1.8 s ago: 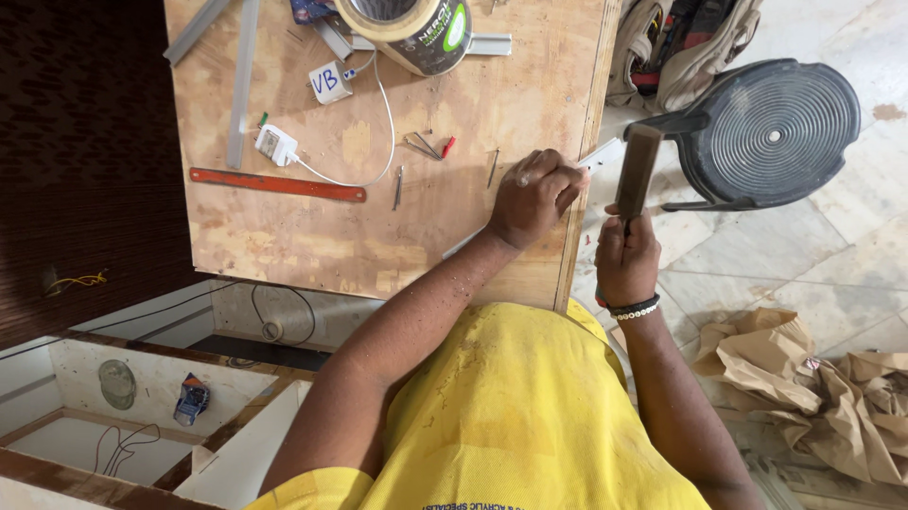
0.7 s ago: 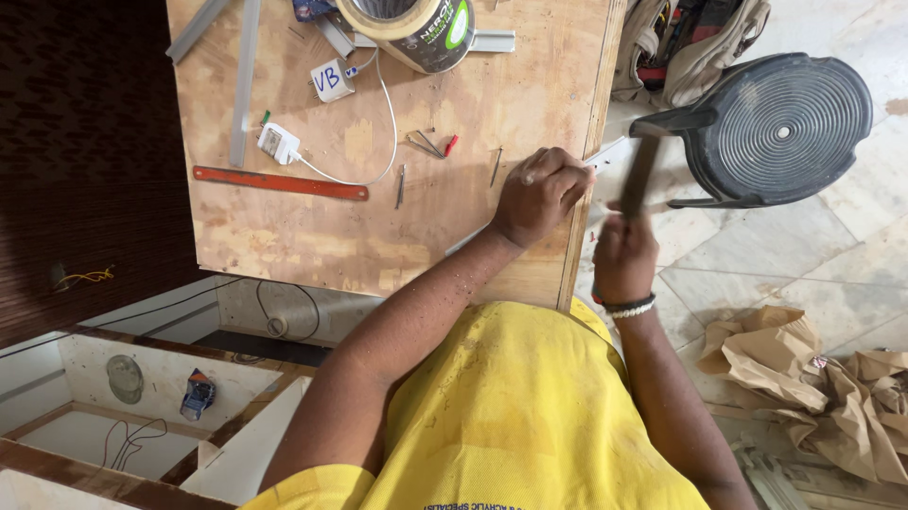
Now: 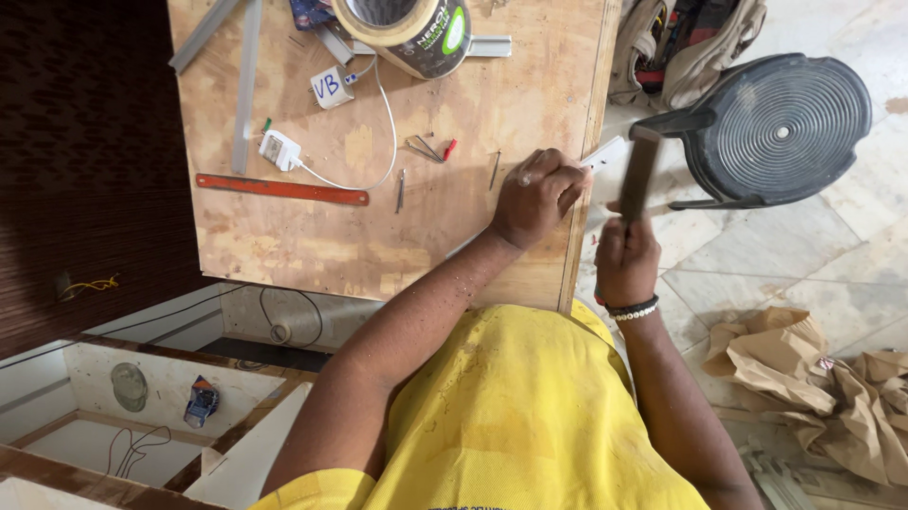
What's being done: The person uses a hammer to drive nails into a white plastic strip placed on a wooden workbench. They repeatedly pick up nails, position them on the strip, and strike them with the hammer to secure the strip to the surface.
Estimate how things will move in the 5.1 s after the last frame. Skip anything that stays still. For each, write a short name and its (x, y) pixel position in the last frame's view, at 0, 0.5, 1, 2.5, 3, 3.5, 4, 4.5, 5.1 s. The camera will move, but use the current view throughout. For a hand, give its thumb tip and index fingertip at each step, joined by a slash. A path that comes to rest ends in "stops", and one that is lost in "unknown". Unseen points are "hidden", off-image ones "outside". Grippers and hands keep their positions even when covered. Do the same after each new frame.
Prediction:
white plastic strip with holes: (536, 198) (536, 194) (547, 174) (535, 188) stops
wide chisel with blue and red handle: (631, 215) (632, 216) (683, 252) (640, 253) (617, 227) (606, 224) (620, 228) (621, 223) (618, 216)
left hand: (585, 178)/(576, 174) (587, 177)/(579, 170) (563, 163)/(561, 142) (594, 188)/(595, 168) (587, 187)/(595, 165) (585, 187)/(592, 165) (583, 185)/(589, 165) stops
right hand: (615, 218)/(609, 203) (619, 224)/(610, 209) (670, 252)/(660, 243) (626, 257)/(617, 245) (607, 232)/(601, 219) (598, 225)/(592, 215) (607, 224)/(602, 212) stops

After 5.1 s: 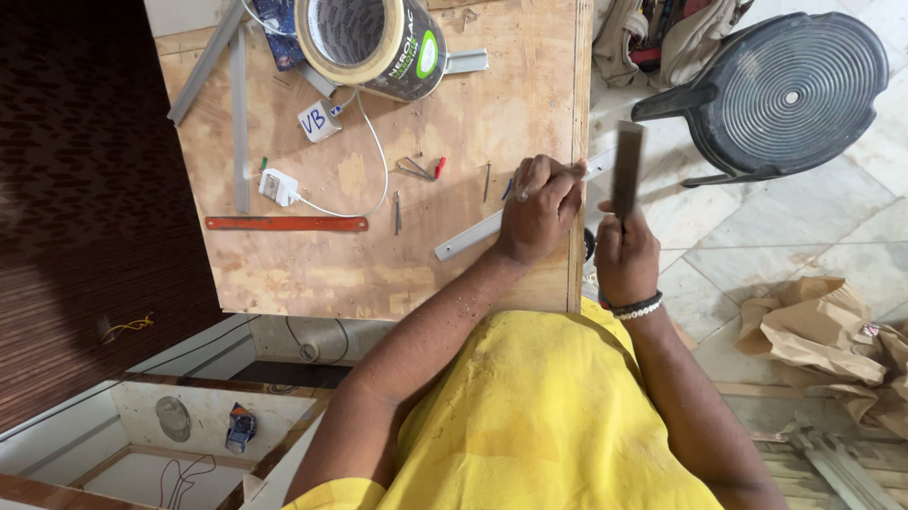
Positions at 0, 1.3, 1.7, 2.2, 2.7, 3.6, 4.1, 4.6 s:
white plastic strip with holes: (529, 204) (528, 205) (526, 204) (525, 206) (529, 208) (441, 274) (442, 323) (522, 306)
wide chisel with blue and red handle: (623, 215) (637, 223) (616, 219) (613, 225) (615, 225) (464, 346) outside outside
left hand: (580, 185)/(580, 170) (578, 187)/(581, 166) (578, 186)/(579, 170) (578, 185)/(578, 171) (583, 186)/(584, 166) (459, 262)/(464, 251) (468, 296)/(467, 279) (508, 337)/(507, 303)
right hand: (615, 219)/(604, 206) (622, 220)/(612, 202) (609, 219)/(600, 207) (608, 222)/(599, 210) (615, 213)/(606, 201) (533, 259)/(538, 228) (494, 277)/(483, 274) (547, 284)/(537, 285)

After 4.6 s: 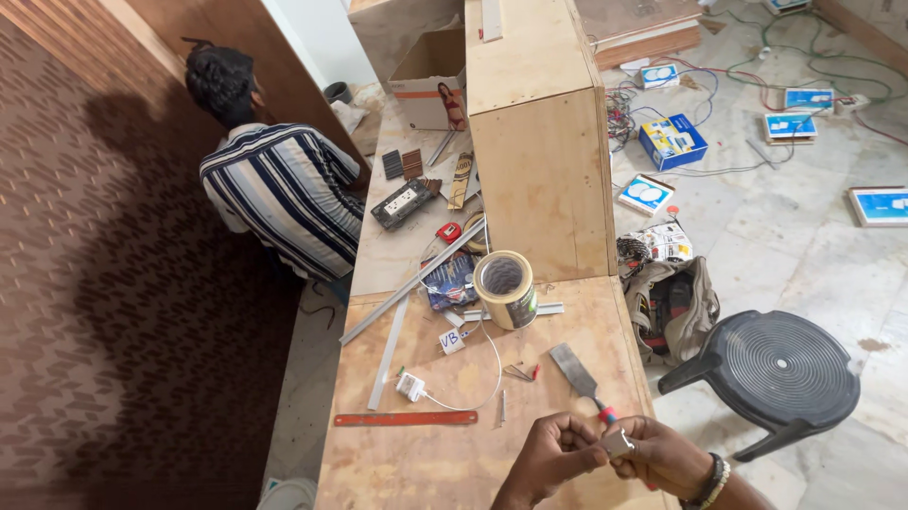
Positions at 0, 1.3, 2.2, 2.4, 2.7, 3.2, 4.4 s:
white plastic strip with holes: (603, 453) (548, 443) (598, 420) (604, 421) (605, 418) (614, 413) (575, 432)
left hand: (601, 454)/(593, 441) (604, 433)/(586, 424) (621, 406)/(608, 397) (619, 404)/(615, 404) (621, 402)/(617, 395) (628, 406)/(624, 383) (633, 431)/(635, 415)
right hand: (617, 444)/(609, 450) (620, 417)/(602, 422) (623, 405)/(618, 405) (623, 409)/(624, 399) (620, 405)/(622, 396) (634, 401)/(630, 392) (656, 422)/(639, 427)

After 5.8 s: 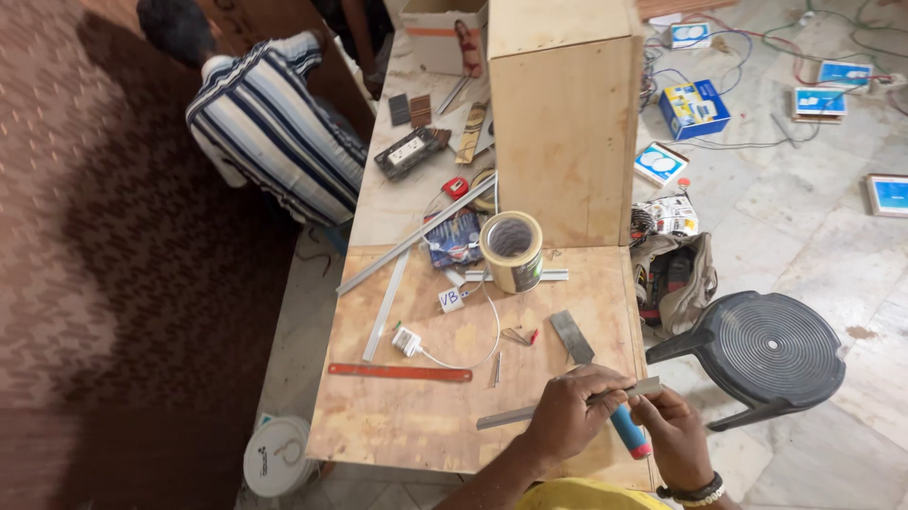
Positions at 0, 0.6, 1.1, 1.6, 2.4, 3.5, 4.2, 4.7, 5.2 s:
white plastic strip with holes: (570, 405) (572, 407) (613, 401) (617, 397) (615, 388) (638, 399) (607, 382) (631, 381) (610, 365)
left hand: (624, 397)/(628, 381) (627, 401)/(627, 382) (626, 400)/(625, 379) (625, 401)/(628, 372) (625, 393)/(627, 366) (651, 397)/(653, 372) (645, 370)/(642, 351) (651, 374)/(650, 352) (652, 378)/(648, 349)
right hand: (641, 401)/(629, 402) (648, 392)/(638, 399) (632, 395)/(639, 385) (636, 394)/(640, 389) (633, 384)/(638, 380) (670, 387)/(680, 381) (678, 372)/(679, 340) (683, 364)/(672, 355) (698, 365)/(670, 363)

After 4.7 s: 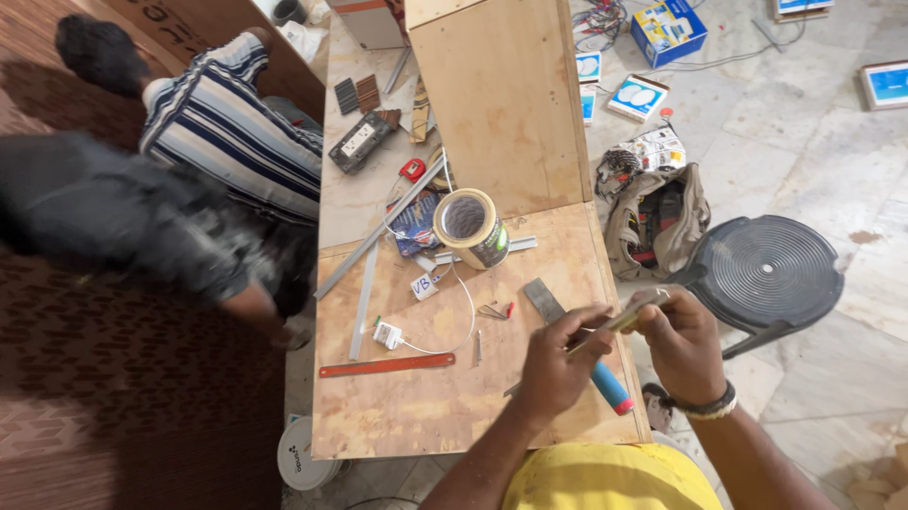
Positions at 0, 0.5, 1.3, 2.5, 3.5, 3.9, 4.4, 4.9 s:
white plastic strip with holes: (593, 340) (568, 328) (558, 336) (576, 344) (581, 341) (579, 342) (579, 340) (571, 339)
wide chisel with blue and red handle: (566, 331) (566, 331) (566, 331) (705, 313) (732, 307) (732, 289) (668, 326) (669, 327)
left hand: (607, 333)/(607, 310) (605, 338)/(599, 309) (588, 340)/(587, 316) (618, 322)/(608, 309) (613, 322)/(608, 306) (611, 319)/(606, 303) (610, 314)/(605, 310) (614, 331)/(605, 316)
right hand: (646, 314)/(636, 306) (658, 315)/(632, 316) (628, 326)/(617, 331) (695, 298)/(677, 318) (729, 294)/(694, 303) (711, 283)/(711, 296) (668, 351)/(662, 328) (667, 370)/(675, 327)

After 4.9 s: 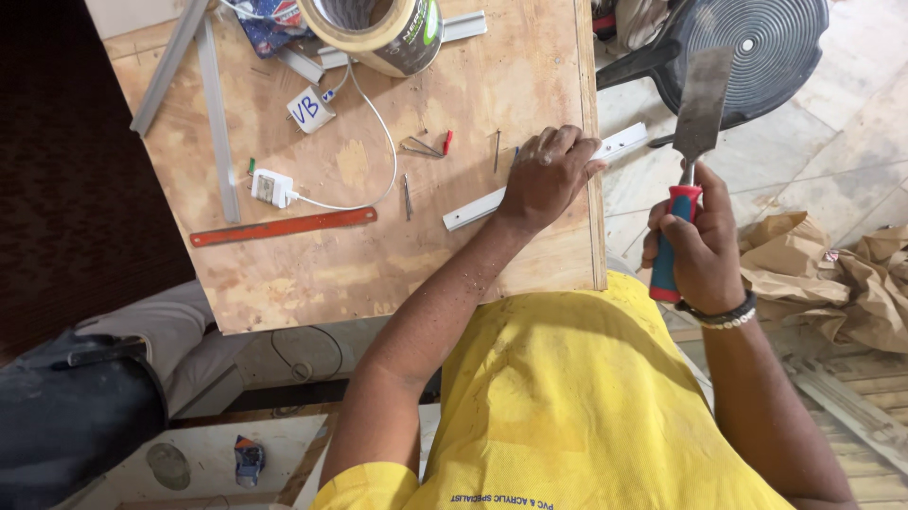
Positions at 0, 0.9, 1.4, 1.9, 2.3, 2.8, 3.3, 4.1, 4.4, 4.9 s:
white plastic strip with holes: (545, 178) (522, 167) (514, 168) stops
wide chisel with blue and red handle: (690, 170) (694, 176) (679, 143) (681, 132) (697, 106) (684, 117) (694, 113) (709, 95) (714, 107) (701, 120)
left hand: (604, 167)/(595, 145) (589, 169)/(577, 155) (584, 161)/(559, 152) (568, 153)/(550, 153) (573, 151)/(547, 154) (565, 151)/(548, 150) (570, 151)/(547, 152) stops
right hand: (667, 222)/(688, 163) (716, 214)/(706, 175) (713, 154)/(690, 121) (714, 135)/(686, 108) (723, 112)/(696, 88) (726, 114)/(692, 91) (730, 114)/(696, 92) (734, 108)/(699, 83) (730, 119)/(700, 95) (730, 125)/(696, 99)

